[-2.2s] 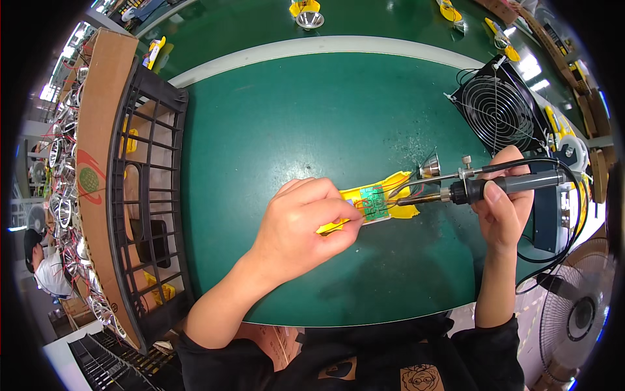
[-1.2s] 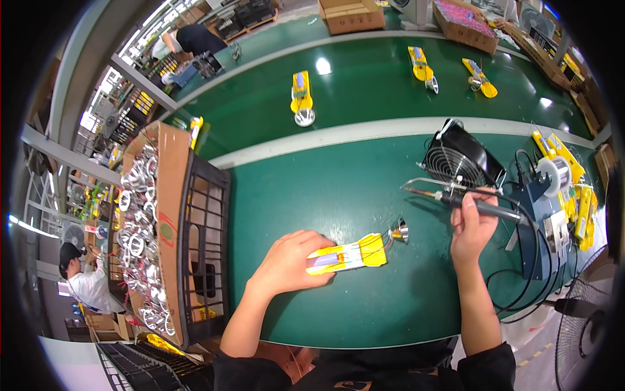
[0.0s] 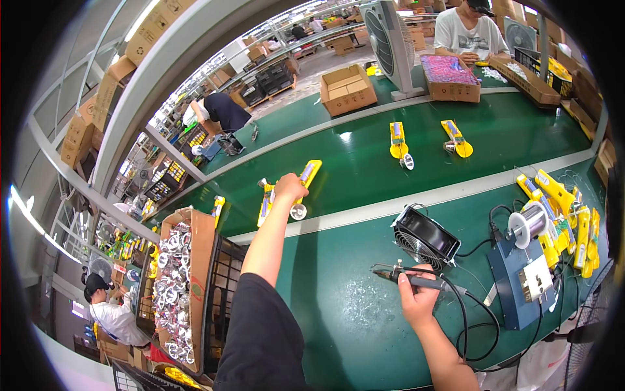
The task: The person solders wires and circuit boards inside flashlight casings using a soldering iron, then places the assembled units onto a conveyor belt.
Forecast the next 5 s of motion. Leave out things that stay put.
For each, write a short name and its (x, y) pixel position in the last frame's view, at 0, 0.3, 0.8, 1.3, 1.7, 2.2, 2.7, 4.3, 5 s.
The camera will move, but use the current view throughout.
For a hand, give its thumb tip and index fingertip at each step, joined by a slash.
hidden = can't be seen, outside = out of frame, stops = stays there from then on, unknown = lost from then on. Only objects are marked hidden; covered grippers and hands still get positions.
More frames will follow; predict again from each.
soldering iron with solder feed tube: (412, 280) (420, 269) (434, 258) (449, 275) (437, 274) (437, 278) (422, 287) (396, 305) (396, 305)
yellow flashlight casing with circuit board: (306, 179) (317, 232) (335, 320) (348, 307) (340, 325) (344, 326) (341, 324) hidden (342, 323)
left hand: (305, 194)/(297, 184) (301, 233)/(309, 220) (335, 302)/(340, 281) (346, 313)/(347, 276) (346, 327)/(354, 316) (350, 326)/(352, 323) (348, 328)/(346, 326) unknown
right hand: (400, 276)/(407, 274) (416, 264)/(419, 265) (424, 256)/(426, 253) (443, 267)/(446, 262) (441, 265)/(445, 263) (444, 271)/(443, 266) (427, 279)/(434, 274) (395, 302)/(405, 292) (395, 301)/(406, 292)

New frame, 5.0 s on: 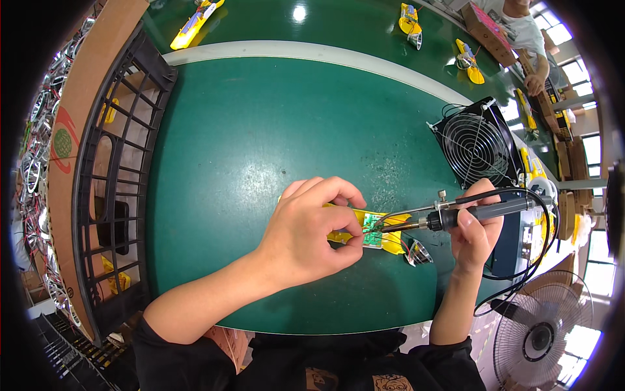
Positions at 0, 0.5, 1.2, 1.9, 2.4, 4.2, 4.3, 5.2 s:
soldering iron with solder feed tube: (454, 217) (457, 217) (469, 203) (467, 194) (476, 191) (459, 213) (459, 213) (450, 214)
right hand: (464, 211)/(469, 202) (467, 214)/(472, 206) (481, 196)/(482, 194) (479, 188)/(479, 180) (491, 188)/(488, 181) (472, 206)/(473, 201) (470, 206)/(470, 200) (460, 210)/(460, 202)

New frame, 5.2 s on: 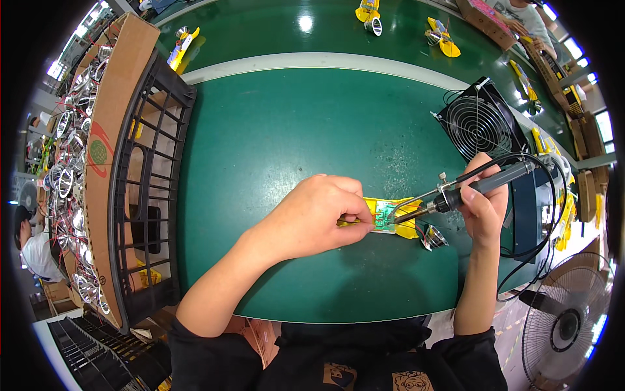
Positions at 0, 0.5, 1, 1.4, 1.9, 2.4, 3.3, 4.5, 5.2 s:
soldering iron with solder feed tube: (459, 195) (460, 196) (460, 198) (459, 195) (472, 184) (482, 163) (456, 164) (454, 160) (486, 158)
yellow flashlight casing with circuit board: (373, 215) (374, 214) (375, 214) (375, 214) (376, 214) (374, 212) (261, 18) (242, 29) (242, 29)
yellow flashlight casing with circuit board: (367, 11) (367, 11) (367, 11) (367, 11) (367, 11) (367, 11) (367, 11) (353, 180) (378, 186)
right hand: (467, 190)/(468, 183) (471, 188)/(471, 181) (467, 190)/(468, 183) (468, 187)/(467, 180) (488, 174)/(489, 174) (488, 158)/(491, 157) (448, 157)/(453, 157) (446, 149)/(449, 149) (483, 151)/(486, 152)

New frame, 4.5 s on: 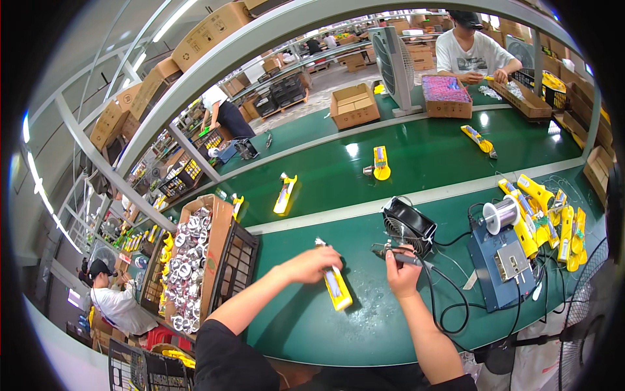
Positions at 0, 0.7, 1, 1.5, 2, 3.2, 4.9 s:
soldering iron with solder feed tube: (398, 257) (414, 248) (415, 247) (417, 249) (418, 249) (384, 285) (377, 286)
yellow flashlight casing with circuit board: (335, 284) (345, 286) (340, 311) (337, 311) (340, 310) stops
left hand: (325, 269)/(338, 266) (345, 306)/(345, 271) (332, 313)/(358, 296) (348, 309)/(350, 306) (347, 312)/(347, 306) (344, 315)/(345, 310) (343, 315)/(344, 311)
right hand: (389, 253)/(393, 252) (409, 244)/(414, 244) (418, 240)/(421, 242) (422, 240)/(426, 242) (424, 241)/(428, 238) (386, 286)/(390, 268) (377, 286)/(383, 281)

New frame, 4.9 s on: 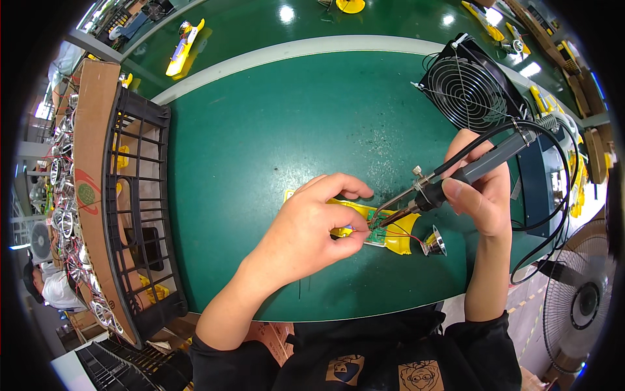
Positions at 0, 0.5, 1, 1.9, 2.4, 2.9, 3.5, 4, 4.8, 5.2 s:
soldering iron with solder feed tube: (447, 188) (468, 171) (471, 158) (456, 184) (450, 186) (463, 180) (474, 151) (471, 143) (477, 121) (486, 144)
left hand: (359, 234)/(361, 226) (357, 233)/(359, 225) (359, 229)/(358, 224) (358, 232)/(359, 224) (358, 232)/(360, 224) (358, 232)/(360, 225) (357, 230)/(357, 225) (352, 229)/(354, 221) (323, 208)/(342, 186) (345, 208)/(349, 196)
right hand: (450, 188)/(457, 178) (477, 167)/(478, 152) (481, 152)/(478, 137) (461, 182)/(461, 169) (449, 188)/(454, 173) (466, 177)/(467, 164) (489, 139)/(486, 130) (484, 133)/(481, 124) (474, 111)/(480, 112) (489, 134)/(494, 135)

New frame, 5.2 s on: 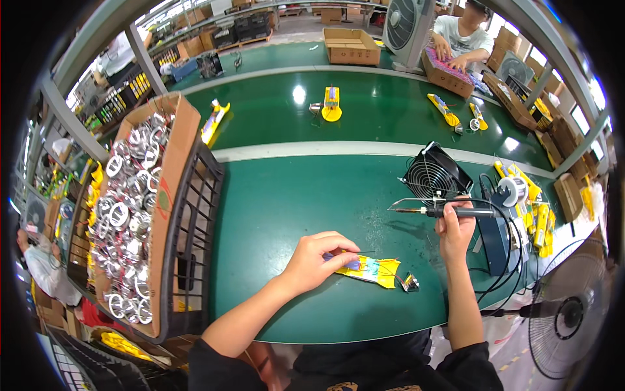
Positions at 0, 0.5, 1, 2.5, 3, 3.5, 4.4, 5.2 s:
soldering iron with solder feed tube: (445, 212) (446, 236) (433, 254) (424, 257) (438, 241) (442, 226) (427, 232) (429, 225)
yellow flashlight casing with circuit board: (361, 267) (365, 268) (365, 270) (363, 269) (363, 269) (361, 267) (265, 104) (259, 121)
yellow flashlight casing with circuit board: (331, 104) (331, 104) (331, 104) (331, 104) (331, 104) (331, 104) (331, 104) (311, 110)
left hand: (352, 255)/(355, 248) (357, 273)/(358, 269) (353, 280)/(357, 276) (349, 279)/(356, 274) (351, 278)/(356, 273) (351, 278)/(357, 273) (271, 117)/(256, 120) (307, 122)/(299, 112)
right hand: (446, 205)/(451, 205) (453, 229)/(457, 227) (437, 251)/(445, 244) (429, 257)/(433, 247) (447, 232)/(448, 230) (451, 219)/(451, 216) (417, 228)/(424, 227) (421, 222)/(428, 221)

